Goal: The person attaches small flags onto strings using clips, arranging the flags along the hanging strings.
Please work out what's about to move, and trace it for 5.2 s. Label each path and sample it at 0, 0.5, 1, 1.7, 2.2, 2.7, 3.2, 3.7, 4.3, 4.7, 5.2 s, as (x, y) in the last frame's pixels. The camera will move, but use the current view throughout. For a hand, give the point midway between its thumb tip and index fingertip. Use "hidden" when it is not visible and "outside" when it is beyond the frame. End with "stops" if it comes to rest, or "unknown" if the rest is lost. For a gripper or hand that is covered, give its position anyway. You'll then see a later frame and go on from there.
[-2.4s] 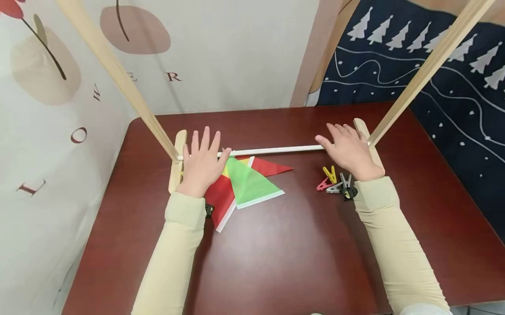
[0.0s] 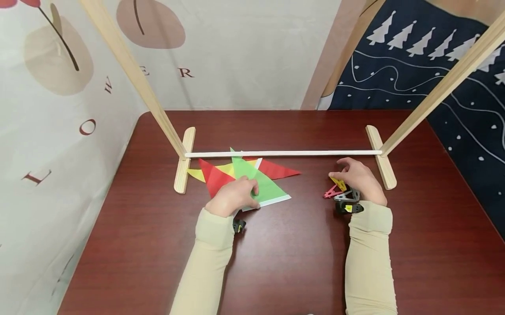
green triangular flag: (262, 186) (263, 186) (261, 181) (253, 173) (254, 174) (254, 176) (251, 178) (252, 178) (251, 172) (248, 171) (243, 166)
yellow clip: (339, 184) (340, 185) (340, 185) (337, 182) (338, 177) (339, 168) (336, 168) (331, 170) (329, 169) (325, 168) (320, 157)
left hand: (250, 202) (249, 203) (245, 199) (242, 190) (243, 190) (236, 188) (233, 186) (231, 183) (227, 171) (223, 164) (219, 155)
right hand: (328, 168) (327, 170) (326, 172) (326, 169) (329, 167) (335, 160) (333, 160) (334, 168) (330, 171) (327, 167) (321, 160)

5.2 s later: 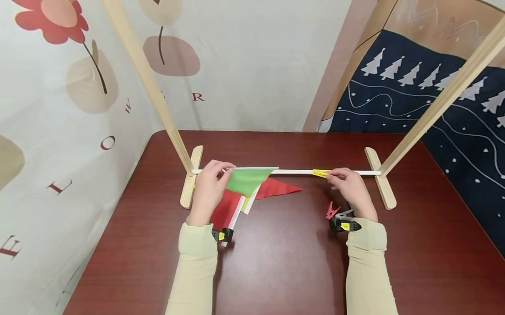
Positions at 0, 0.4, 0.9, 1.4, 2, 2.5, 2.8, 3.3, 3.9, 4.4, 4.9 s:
green triangular flag: (248, 179) (241, 170) (233, 163) (223, 156) (217, 143) (202, 126) (194, 115) (186, 95) (176, 74) (167, 54) (167, 48)
yellow clip: (320, 173) (318, 174) (309, 167) (310, 159) (302, 151) (298, 132) (290, 121) (283, 105) (274, 85) (269, 75) (263, 60)
left hand: (226, 169) (217, 164) (207, 159) (192, 149) (181, 132) (158, 111) (145, 97) (133, 71) (117, 39) (99, 11) outside
right hand: (321, 176) (319, 175) (310, 169) (311, 162) (302, 153) (299, 137) (292, 125) (286, 109) (277, 90) (272, 80) (268, 64)

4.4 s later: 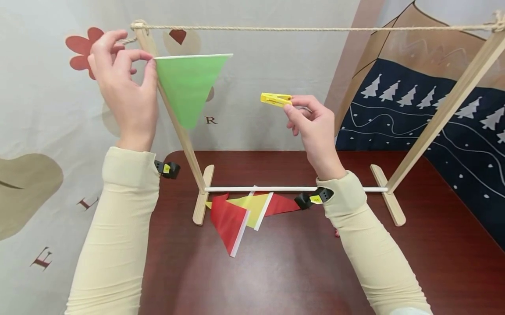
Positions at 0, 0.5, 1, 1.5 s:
green triangular flag: (190, 85) (191, 80) (189, 73) (187, 70)
yellow clip: (275, 100) (270, 88) (267, 80) (259, 76)
left hand: (141, 55) (140, 47) (140, 41) (137, 36)
right hand: (278, 103) (274, 91) (271, 82) (262, 78)

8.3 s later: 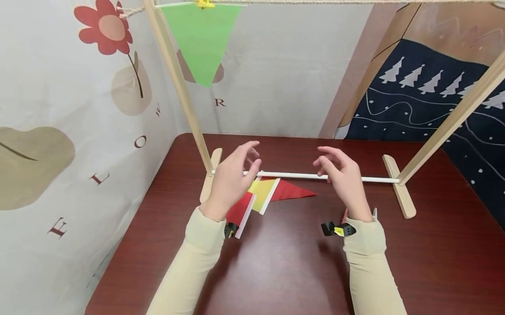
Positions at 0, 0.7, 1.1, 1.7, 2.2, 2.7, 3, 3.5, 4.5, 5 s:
red triangular flag: (241, 211) (241, 211) (241, 211) (245, 197) (241, 197) (242, 196) (243, 196) (246, 196) (249, 187) (250, 186)
gray clip: (375, 214) (375, 214) (375, 214) (375, 214) (375, 214) (375, 214) (366, 210) stops

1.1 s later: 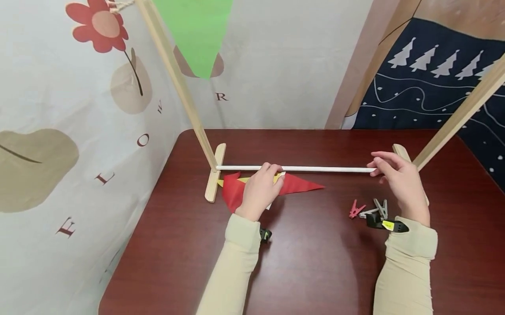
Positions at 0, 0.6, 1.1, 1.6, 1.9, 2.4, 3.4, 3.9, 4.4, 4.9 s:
red triangular flag: (233, 190) (246, 199) (246, 202) (247, 201) (246, 202) (249, 201) (251, 192) (253, 191) (257, 189) (252, 179)
gray clip: (382, 208) (382, 208) (382, 208) (382, 208) (375, 203) (376, 200) (377, 201) (377, 201) (373, 200) (370, 202)
left hand: (275, 174) (251, 177) (246, 185) (245, 187) (242, 192) (248, 195) (254, 202) (247, 201) (252, 204) (256, 200)
right hand: (368, 156) (372, 169) (374, 179) (373, 186) (368, 185) (371, 184) (370, 186) (376, 186) (370, 188) (365, 193)

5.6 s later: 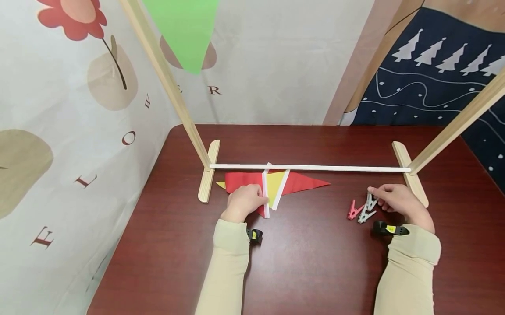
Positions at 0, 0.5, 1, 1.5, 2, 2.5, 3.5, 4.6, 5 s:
red triangular flag: (249, 182) (247, 182) (246, 181) (246, 182) (252, 181) (268, 189) (270, 194) (274, 177) (272, 177)
gray clip: (371, 202) (372, 202) (372, 200) (373, 197) (372, 190) (370, 186) (373, 172) (365, 168) (362, 167)
left hand: (255, 202) (254, 204) (251, 202) (251, 205) (255, 205) (264, 205) (267, 191) (254, 168) (251, 166)
right hand: (366, 195) (366, 195) (368, 194) (370, 191) (372, 184) (372, 182) (375, 175) (369, 171) (365, 170)

